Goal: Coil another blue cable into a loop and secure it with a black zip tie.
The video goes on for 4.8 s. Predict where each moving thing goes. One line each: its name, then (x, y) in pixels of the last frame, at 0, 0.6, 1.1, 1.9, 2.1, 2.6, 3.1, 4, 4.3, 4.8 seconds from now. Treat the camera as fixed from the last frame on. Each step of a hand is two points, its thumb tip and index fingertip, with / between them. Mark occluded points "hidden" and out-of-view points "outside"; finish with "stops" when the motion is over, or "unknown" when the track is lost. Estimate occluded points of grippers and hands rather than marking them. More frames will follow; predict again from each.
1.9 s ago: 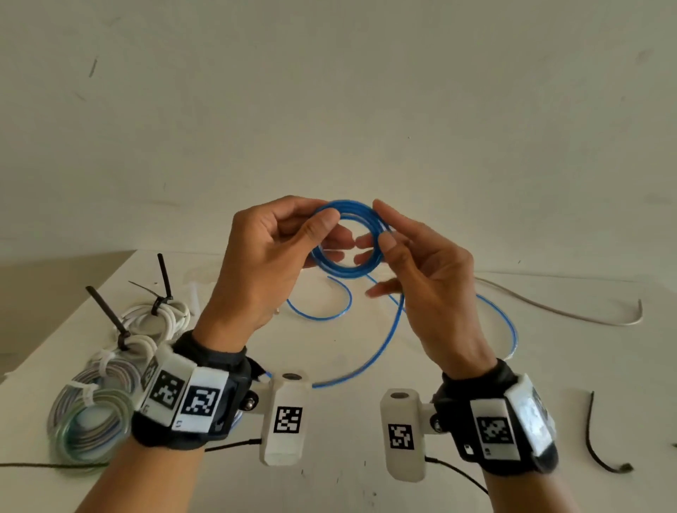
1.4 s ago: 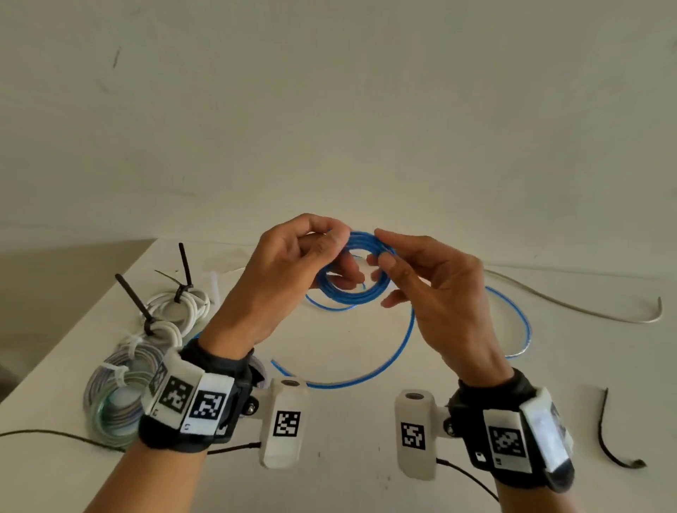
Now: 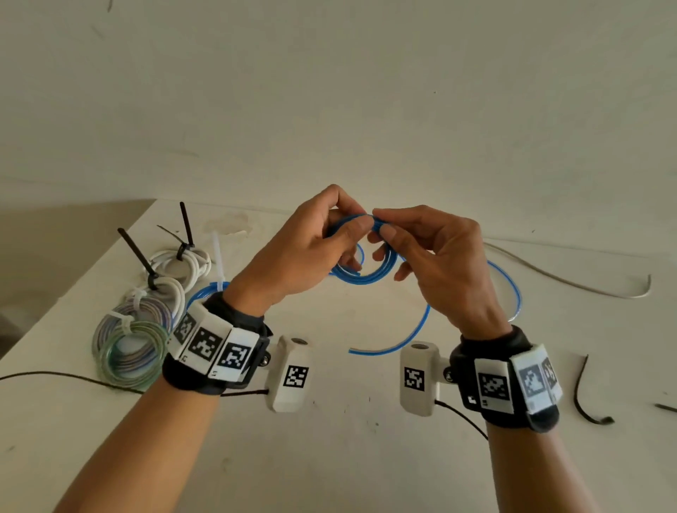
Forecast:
blue cable: (362, 250) (362, 206) (373, 194) (378, 191) (377, 190) (361, 254) (352, 218) (352, 220) (353, 214) (355, 234)
left hand: (363, 219)/(358, 223) (341, 185)/(346, 186) (352, 197)/(350, 170) (360, 196)/(353, 171) (357, 200)/(351, 175) (357, 206)/(365, 226) (327, 172)/(335, 191) (346, 178)/(345, 200) (347, 179)/(348, 195) (355, 204)/(354, 218)
right hand: (390, 226)/(377, 211) (396, 213)/(404, 206) (402, 209)/(415, 179) (408, 210)/(422, 172) (400, 209)/(419, 170) (385, 238)/(367, 213) (393, 211)/(387, 201) (400, 207)/(394, 207) (387, 214)/(390, 197) (392, 215)/(388, 203)

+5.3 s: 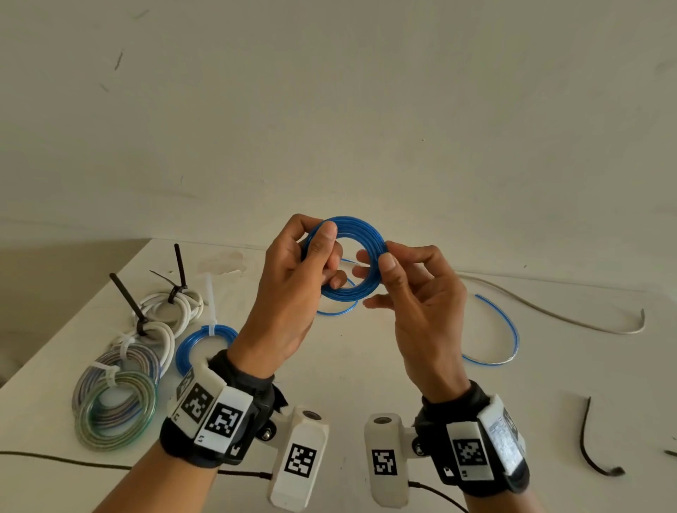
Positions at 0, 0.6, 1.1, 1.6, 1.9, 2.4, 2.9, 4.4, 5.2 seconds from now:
blue cable: (345, 258) (361, 311) (351, 294) (385, 260) (383, 258) (387, 335) (464, 404) (382, 315) (362, 299)
black zip tie: (583, 445) (583, 445) (583, 445) (583, 445) (583, 445) (583, 445) (583, 445) (387, 285) (371, 285)
left hand: (328, 224)/(335, 241) (366, 254)/(379, 291) (343, 247)/(352, 278) (368, 280)/(371, 264) (361, 275)/(362, 253) (389, 278)/(393, 313) (474, 355)/(471, 376) (379, 279)/(386, 288) (362, 266)/(375, 266)
right hand: (389, 259)/(387, 252) (386, 277)/(371, 264) (371, 283)/(378, 263) (415, 253)/(423, 241) (412, 255)/(424, 246) (404, 320)/(413, 310) (489, 378)/(491, 377) (397, 308)/(397, 307) (373, 294)/(366, 313)

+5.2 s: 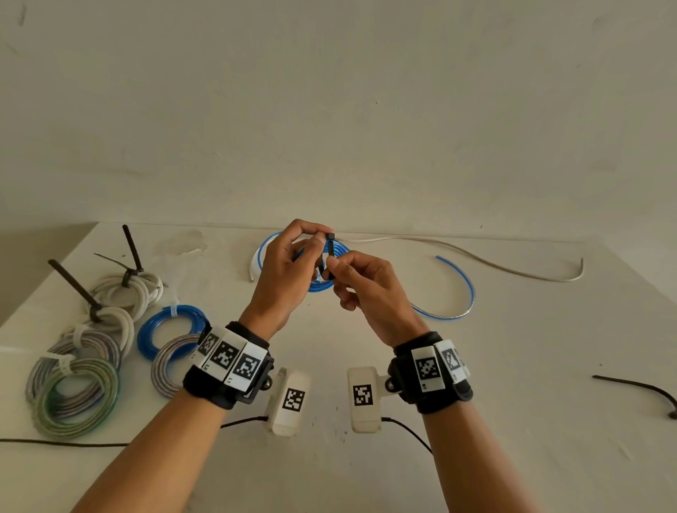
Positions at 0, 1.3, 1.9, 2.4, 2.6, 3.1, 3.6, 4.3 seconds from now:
blue cable: (322, 265) (329, 269) (339, 278) (366, 320) (363, 320) (355, 332) (342, 324) (169, 326)
black zip tie: (330, 252) (338, 258) (347, 263) (376, 276) (374, 275) (373, 273) (365, 267) (168, 265)
left hand: (320, 233)/(333, 233) (330, 242)/(336, 248) (339, 252)/(347, 259) (363, 279)/(369, 296) (360, 278)/(366, 296) (370, 289)/(356, 304) (360, 276)/(354, 294) (199, 291)/(215, 288)
right hand: (333, 261)/(328, 279) (345, 253)/(340, 275) (360, 240)/(354, 249) (395, 232)/(388, 240) (389, 234)/(384, 241) (391, 239)/(382, 245) (385, 238)/(373, 247) (221, 295)/(220, 292)

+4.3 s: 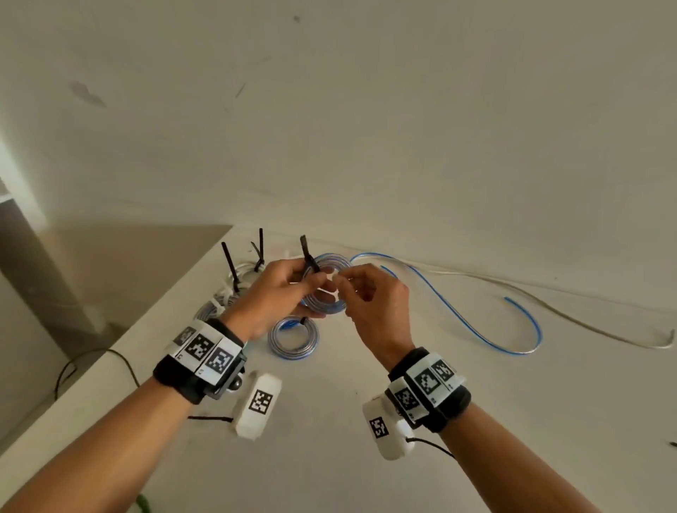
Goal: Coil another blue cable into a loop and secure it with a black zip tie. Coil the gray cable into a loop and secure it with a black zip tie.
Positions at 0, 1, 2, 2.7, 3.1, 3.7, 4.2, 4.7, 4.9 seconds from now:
blue cable: (326, 283) (272, 351) (304, 319) stops
black zip tie: (308, 255) hidden (284, 294) stops
gray cable: (497, 281) (497, 281) (424, 241) (543, 151) (514, 209) (464, 286) (401, 276) (410, 273) (413, 277)
left hand: (324, 276)/(332, 277) (283, 306)/(282, 295) (414, 254)/(400, 226) (417, 163)/(419, 195) (416, 216)/(413, 185) (406, 247)/(400, 271) (380, 245)/(404, 249) (367, 222)/(370, 240) (385, 234)/(387, 254)
right hand: (337, 281)/(338, 279) (308, 314)/(317, 323) (427, 246)/(426, 248) (581, 124)/(566, 132) (506, 218)/(494, 224) (463, 249)/(443, 246) (391, 284)/(383, 279) (428, 284)/(432, 309) (437, 281)/(440, 300)

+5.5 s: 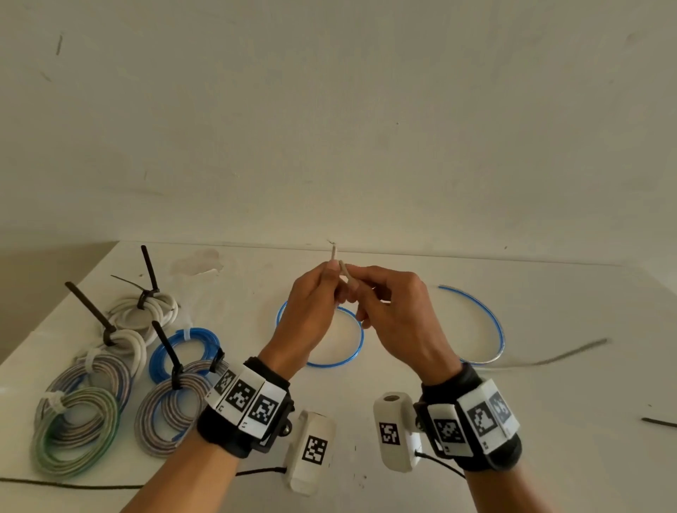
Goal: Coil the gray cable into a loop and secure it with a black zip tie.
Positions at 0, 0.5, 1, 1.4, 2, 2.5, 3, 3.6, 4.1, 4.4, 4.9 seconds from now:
gray cable: (343, 275) (296, 280) (381, 275) (342, 269) (301, 263) (321, 269) (341, 287) (353, 308) (346, 314) (344, 297) (341, 293)
left hand: (333, 260)/(356, 287) (253, 228)/(265, 235) (364, 278)/(370, 312) (336, 263)/(362, 268) (276, 237)/(284, 247) (298, 235)/(303, 256) (279, 211)/(324, 280) (339, 294)/(354, 295) (335, 300)/(353, 311) (334, 229)/(348, 284) (315, 251)/(309, 244)
right hand: (357, 279)/(340, 270) (330, 298)/(345, 320) (380, 267)/(389, 287) (351, 274)/(339, 271) (324, 296)/(332, 302) (364, 259)/(375, 259) (372, 267)/(354, 250) (379, 265)/(356, 239) (359, 283)/(346, 275) (359, 271)/(355, 261) (348, 276)/(345, 250)

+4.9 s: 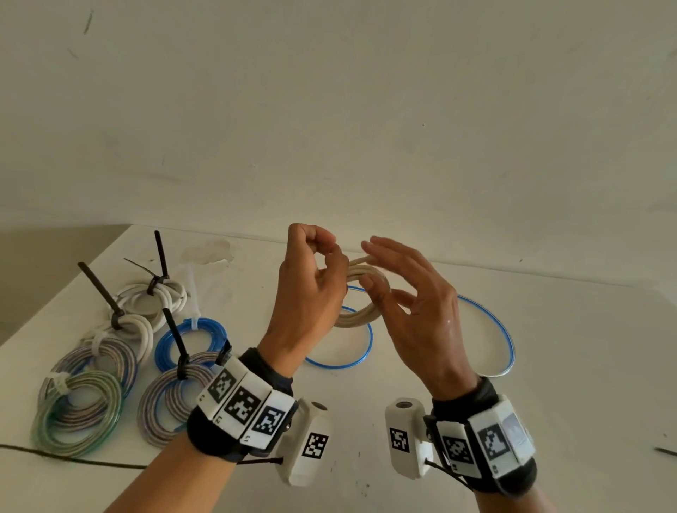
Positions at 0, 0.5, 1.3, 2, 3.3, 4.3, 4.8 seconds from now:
gray cable: (358, 295) (350, 304) (357, 299) (382, 278) (554, 386) (425, 334) (352, 297)
black zip tie: (666, 451) (666, 451) (666, 451) (666, 451) hidden (493, 340) (371, 284)
left hand: (333, 249)/(328, 242) (333, 255)/(332, 250) (330, 258)/(346, 252) (376, 257)/(370, 255) (547, 334)/(549, 366) (404, 304)/(414, 318) (323, 266)/(333, 283)
right hand: (367, 278)/(366, 251) (363, 291)/(361, 265) (371, 284)/(370, 260) (399, 265)/(400, 246) (599, 366)/(587, 363) (498, 263)/(484, 259) (395, 256)/(389, 247)

